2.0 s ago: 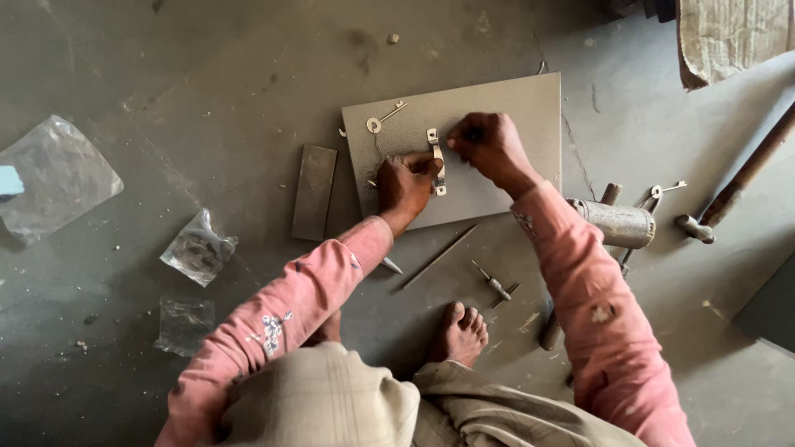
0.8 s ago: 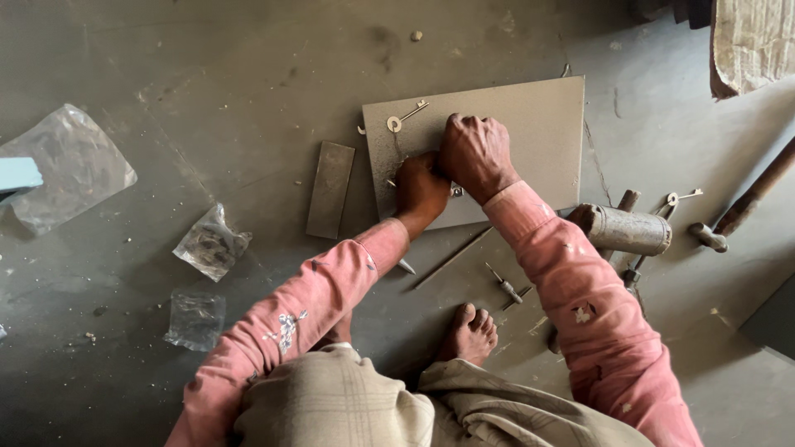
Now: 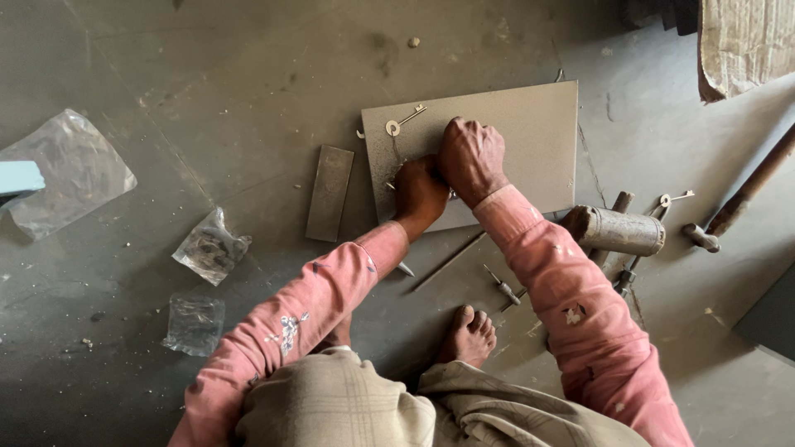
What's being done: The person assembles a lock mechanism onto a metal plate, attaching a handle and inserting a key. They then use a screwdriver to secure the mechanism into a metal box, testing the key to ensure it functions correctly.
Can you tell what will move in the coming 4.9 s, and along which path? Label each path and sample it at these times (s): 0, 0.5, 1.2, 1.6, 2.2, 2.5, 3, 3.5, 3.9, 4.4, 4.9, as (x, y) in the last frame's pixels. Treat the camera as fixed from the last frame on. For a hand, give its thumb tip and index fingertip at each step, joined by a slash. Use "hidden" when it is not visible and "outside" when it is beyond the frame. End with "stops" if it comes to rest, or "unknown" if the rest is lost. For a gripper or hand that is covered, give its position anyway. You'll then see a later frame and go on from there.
grey rectangular metal plate: (473, 158) (473, 158) (473, 158) (473, 158) (473, 158) (473, 158) (473, 158) (473, 158) (468, 169) (486, 217) (489, 220)
silver pull handle: hidden hidden hidden hidden hidden hidden hidden (458, 179) (454, 174) (471, 214) (480, 216)
left hand: (441, 174)/(448, 169) (443, 171)/(447, 168) (443, 172)/(449, 167) (444, 174)/(450, 169) (445, 174)/(449, 167) (446, 172)/(447, 168) (447, 172)/(448, 170) (453, 169)/(448, 173) (458, 175)/(448, 180) (477, 214)/(469, 211) (394, 152)/(403, 142)
right hand: (446, 142)/(460, 143) (448, 148)/(459, 150) (450, 142)/(460, 146) (451, 140)/(464, 136) (449, 142)/(461, 142) (450, 141)/(461, 145) (454, 138)/(461, 143) (452, 133)/(475, 139) (557, 165)/(564, 182) (539, 230)/(549, 225) (472, 210)/(481, 226)

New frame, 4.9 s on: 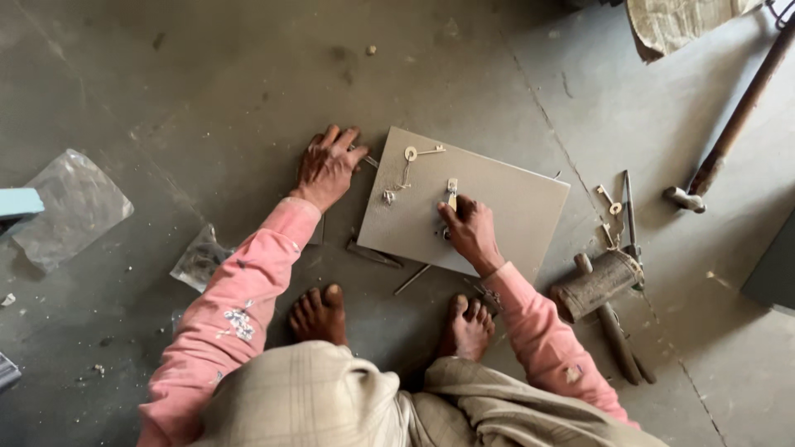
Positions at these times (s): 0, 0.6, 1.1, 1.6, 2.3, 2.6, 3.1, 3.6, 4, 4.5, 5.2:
small double-ended wrench: (365, 158) (259, 128) stops
left hand: (353, 164)/(359, 153) (360, 159)/(365, 165) (448, 216)/(439, 215) stops
right hand: (441, 201)/(457, 215) (448, 199)/(452, 218) (461, 191)/(446, 184) (453, 185)/(459, 182) (452, 182)/(459, 183) (461, 185)/(452, 181) (452, 187)/(447, 182) (450, 179)/(451, 175) (445, 181)/(449, 172) (453, 193)/(444, 179) (442, 189)/(452, 178)

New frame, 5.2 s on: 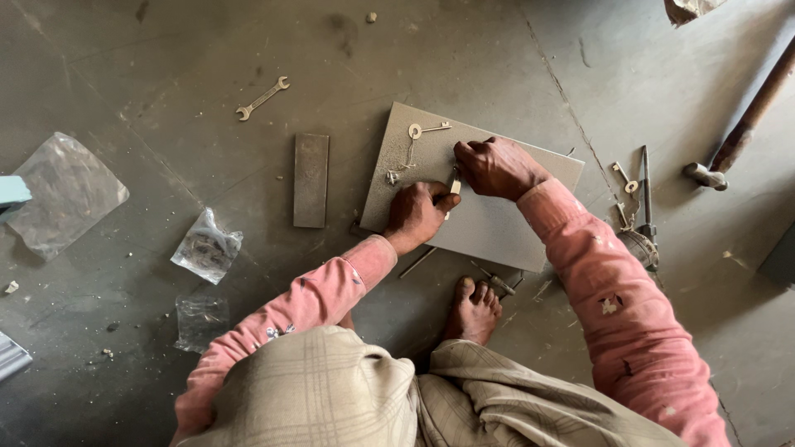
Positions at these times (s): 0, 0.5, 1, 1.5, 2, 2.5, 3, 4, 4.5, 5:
left hand: (459, 198)/(449, 199) (460, 199)/(450, 198) (459, 199)/(450, 197) (460, 199)/(450, 198) (459, 200)/(447, 203) (460, 201)/(446, 208) (460, 205)/(446, 209) (456, 205)/(445, 207) (458, 206)/(445, 211) (459, 202)/(444, 216)
right hand: (458, 168)/(470, 158) (461, 166)/(468, 161) (467, 168)/(464, 163) (469, 171)/(462, 163) (468, 167)/(462, 161) (491, 208)/(488, 211) (458, 226)/(460, 224) (446, 228)/(446, 219) (462, 223)/(466, 227) (458, 217)/(461, 216)

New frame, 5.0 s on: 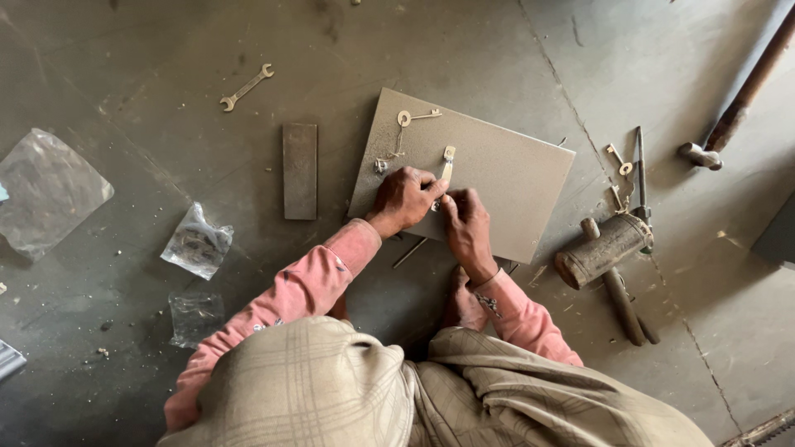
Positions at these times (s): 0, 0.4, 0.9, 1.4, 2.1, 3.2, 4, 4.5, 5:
right hand: (447, 197)/(450, 196) (440, 192)/(447, 208) (437, 195)/(437, 194) (458, 207)/(453, 202) (443, 203)/(445, 198) (436, 213)/(434, 200) (434, 202)/(442, 202) (431, 206)/(439, 209) (433, 209)/(439, 203)

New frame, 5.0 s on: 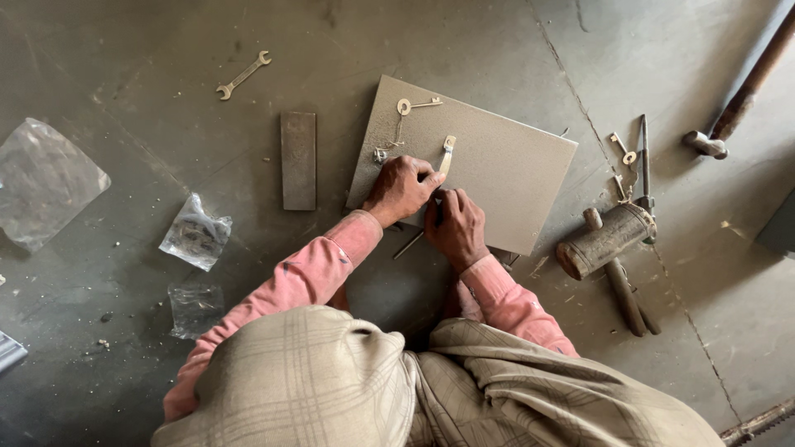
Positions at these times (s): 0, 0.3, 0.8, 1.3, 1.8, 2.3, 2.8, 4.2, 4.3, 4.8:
long dark-handled screwdriver: (646, 190) (646, 190) (646, 190) (657, 188) (622, 133) (666, 116) (518, 105) (510, 128) stops
left hand: (443, 174)/(432, 179) (442, 174)/(434, 174) (439, 168)/(429, 175) (436, 145)/(434, 143) (451, 94)/(450, 80) (445, 122)/(450, 96) (474, 131)/(480, 121) (459, 129)/(475, 126) stops
right hand: (432, 201)/(438, 195) (431, 198)/(436, 196) (692, 203)/(688, 197) (655, 221)/(657, 217) (641, 168)/(657, 168) (657, 136)/(670, 126) (509, 100)/(543, 70) (490, 160)/(531, 136) (499, 148)/(530, 138) (496, 157)/(532, 135)

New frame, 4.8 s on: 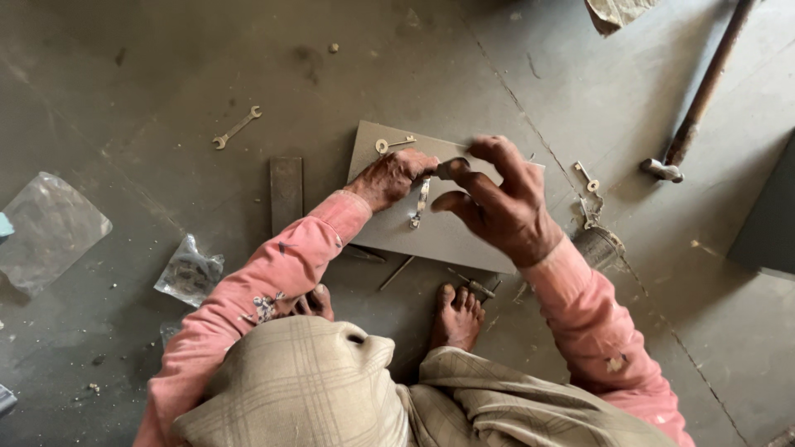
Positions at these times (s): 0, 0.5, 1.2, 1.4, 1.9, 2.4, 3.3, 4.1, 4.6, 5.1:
long dark-handled screwdriver: (445, 170) (443, 167) (443, 178) (444, 170) (453, 179) (483, 192) (475, 193) stops
left hand: (422, 169)/(435, 169) (422, 169)/(438, 169) (427, 176)/(436, 172) (425, 168)/(441, 165) (422, 171)/(436, 171) (432, 171)/(447, 175) (437, 177)/(440, 179) (432, 175)/(435, 180) (429, 183)/(431, 185) (432, 184)/(436, 195)
right hand: (439, 191)/(465, 171) (444, 182)/(464, 168) (431, 197)/(464, 182) (434, 187)/(450, 176) (472, 186)/(473, 180) (503, 207)/(502, 192) (480, 213)/(473, 195) (478, 206)/(451, 189) (478, 212)/(478, 194) (460, 200)/(450, 197)

